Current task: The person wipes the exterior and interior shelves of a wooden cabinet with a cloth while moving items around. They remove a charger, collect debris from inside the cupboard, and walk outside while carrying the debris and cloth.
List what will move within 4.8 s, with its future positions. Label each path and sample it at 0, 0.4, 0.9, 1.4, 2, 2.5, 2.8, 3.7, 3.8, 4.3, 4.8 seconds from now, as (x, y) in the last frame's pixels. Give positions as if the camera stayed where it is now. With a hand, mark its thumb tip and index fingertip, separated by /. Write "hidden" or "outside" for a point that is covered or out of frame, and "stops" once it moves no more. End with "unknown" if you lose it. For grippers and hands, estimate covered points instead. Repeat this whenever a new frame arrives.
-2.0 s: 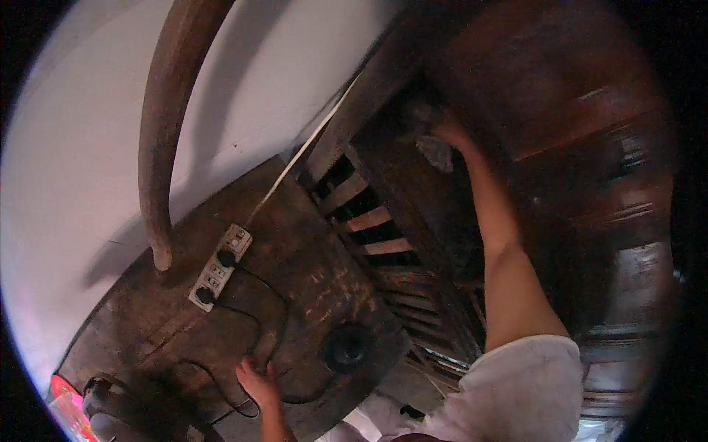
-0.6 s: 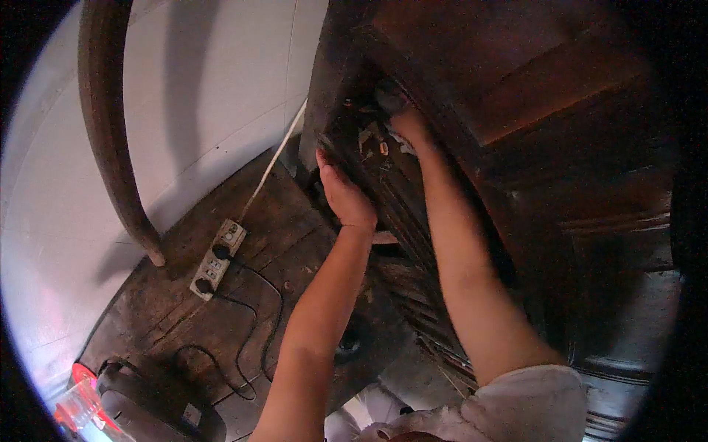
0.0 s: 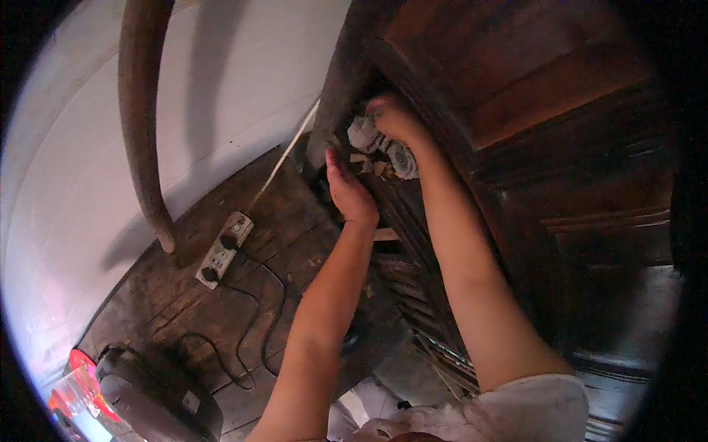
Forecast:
gray cleaning cloth: (378, 139) (417, 135) (375, 150) (370, 173) (380, 114) (369, 156) (392, 224) (362, 158) (376, 186) (454, 310) (377, 173)
handful of brown debris scraps: (373, 167) (382, 170) (359, 183) (354, 196) (328, 268) (316, 337) (295, 357) (252, 418) (249, 423) outside outside
left hand: (332, 165)/(331, 148) (331, 169)/(332, 151) (334, 178)/(336, 158) (331, 184)/(337, 166) (312, 259)/(320, 247) (299, 328)/(307, 317) (277, 350)/(283, 338) (235, 415)/(235, 409) (231, 420)/(230, 414) outside/(219, 439) (242, 440)/(243, 432)
right hand: (382, 121)/(365, 104) (413, 129)/(408, 108) (389, 182)/(383, 154) (401, 177)/(387, 153) (387, 118)/(382, 104) (377, 177)/(375, 150) (394, 235)/(377, 215) (357, 196)/(355, 190) (378, 227)/(376, 220) (437, 329)/(435, 318) (389, 204)/(385, 169)

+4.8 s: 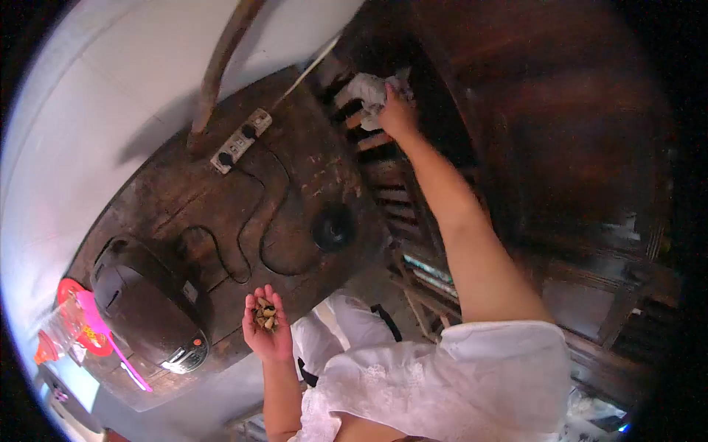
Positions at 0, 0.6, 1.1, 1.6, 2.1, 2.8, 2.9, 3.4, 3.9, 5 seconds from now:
gray cleaning cloth: (373, 97) (411, 267) (437, 260) (439, 250) (423, 271) (302, 203) stops
handful of brown debris scraps: (265, 315) (279, 316) (281, 315) (277, 316) (314, 299) (276, 303) (275, 304) (259, 312) (260, 344) outside
black charger with cable: hidden hidden hidden hidden hidden hidden (410, 120) (350, 122) (286, 227) hidden
left hand: (248, 310)/(250, 298) (258, 307)/(264, 291) (260, 308)/(267, 293) (257, 309)/(263, 294) (297, 290)/(304, 279) (259, 298)/(262, 286) (258, 299)/(261, 287) (242, 306)/(244, 297) (241, 341)/(242, 327) outside
right hand: (387, 108)/(387, 83) (445, 270)/(456, 258) (463, 261)/(454, 259) (469, 251)/(458, 249) (450, 273)/(445, 271) (409, 140)/(415, 122) (411, 135)/(417, 121) (370, 106)/(354, 90) (323, 197)/(268, 163) unknown

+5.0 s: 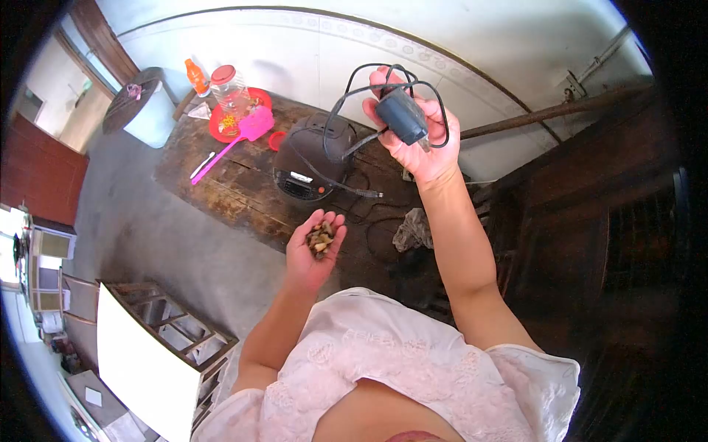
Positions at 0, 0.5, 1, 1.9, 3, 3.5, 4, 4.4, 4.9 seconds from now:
gray cleaning cloth: (414, 230) (414, 230) (414, 230) (414, 230) (414, 230) (414, 230) (421, 230) (501, 204) (497, 229)
handful of brown debris scraps: (320, 239) (290, 236) (268, 245) (273, 270) (409, 217) (389, 218) (376, 218) (373, 214) (368, 212)
black charger with cable: (402, 116) (340, 123) (321, 127) (347, 179) (469, 211) hidden hidden hidden hidden
left hand: (312, 218)/(319, 214) (284, 208)/(294, 206) (267, 212)/(282, 207) (271, 229)/(289, 229) (415, 204)/(416, 208) (391, 207)/(394, 209) (378, 210)/(380, 213) (376, 204)/(378, 207) (370, 202)/(373, 205)
right hand: (427, 104)/(386, 71) (359, 112)/(319, 69) (347, 116)/(305, 69) (395, 177)/(375, 142) (478, 210)/(474, 208) (479, 222)/(479, 223) (432, 230)/(438, 231) (505, 229)/(514, 223) (489, 235)/(500, 242)

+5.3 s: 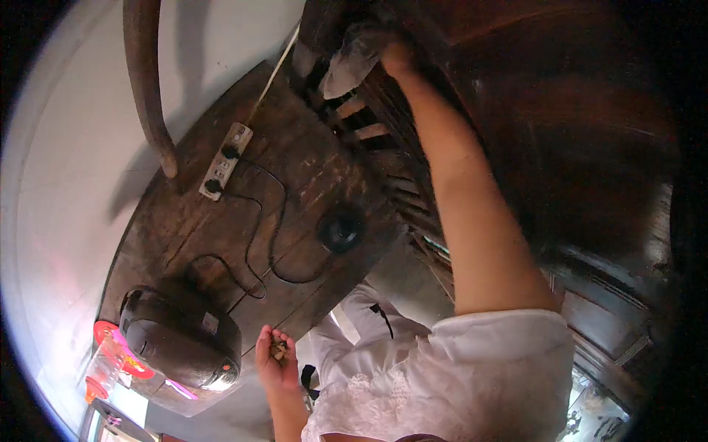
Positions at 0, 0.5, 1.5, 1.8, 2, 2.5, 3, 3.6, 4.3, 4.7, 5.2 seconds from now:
gray cleaning cloth: (356, 57) (412, 87) (385, 165) (426, 184) (433, 248) (437, 227) (381, 169) (441, 240) (431, 257) (383, 296) (305, 349)
handful of brown debris scraps: (279, 350) (269, 368) (289, 384) (296, 393) (304, 395) (320, 391) (301, 402) (323, 391) (305, 418) outside outside
left hand: (263, 336)/(265, 330) (252, 357)/(254, 351) (273, 373)/(276, 365) (281, 380)/(284, 372) (292, 383)/(294, 374) (308, 377)/(313, 368) (286, 390)/(290, 380) (309, 376)/(314, 367) (281, 415)/(291, 407) outside outside
right hand: (384, 47)/(391, 36) (425, 130)/(430, 125) (415, 198)/(418, 191) (470, 218)/(466, 212) (470, 267)/(476, 265) (487, 240)/(477, 235) (431, 204)/(447, 186) (455, 260)/(464, 244) (440, 255)/(438, 255) (398, 270)/(400, 263) (305, 397)/(304, 389)

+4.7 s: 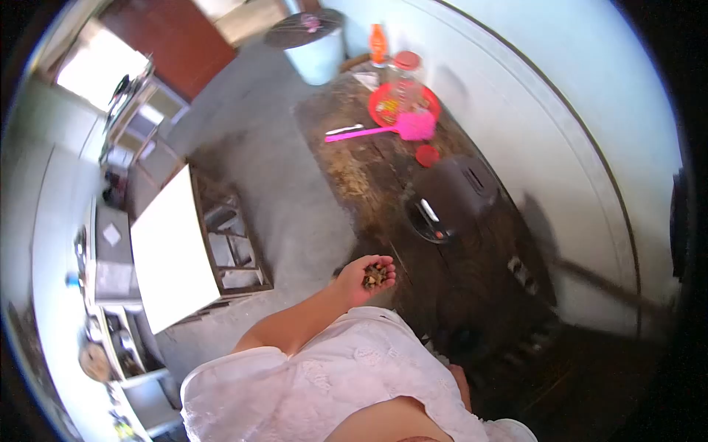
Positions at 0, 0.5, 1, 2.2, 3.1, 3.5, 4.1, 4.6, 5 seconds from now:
gray cleaning cloth: (396, 356) (368, 280) (301, 162) (241, 32) (258, 4) outside outside outside outside
handful of brown debris scraps: (375, 275) (208, 263) (185, 179) (196, 50) (212, 3) (217, 0) outside outside outside
left hand: (378, 258)/(387, 261) (204, 253)/(208, 251) (182, 176)/(184, 171) (194, 50)/(195, 48) (210, 4)/(211, 1) (215, 1)/outside outside outside outside
right hand: (441, 368)/(440, 370) (376, 273)/(381, 275) (307, 149)/(310, 152) (244, 27)/(245, 28) (259, 0)/(261, 1) outside outside outside outside

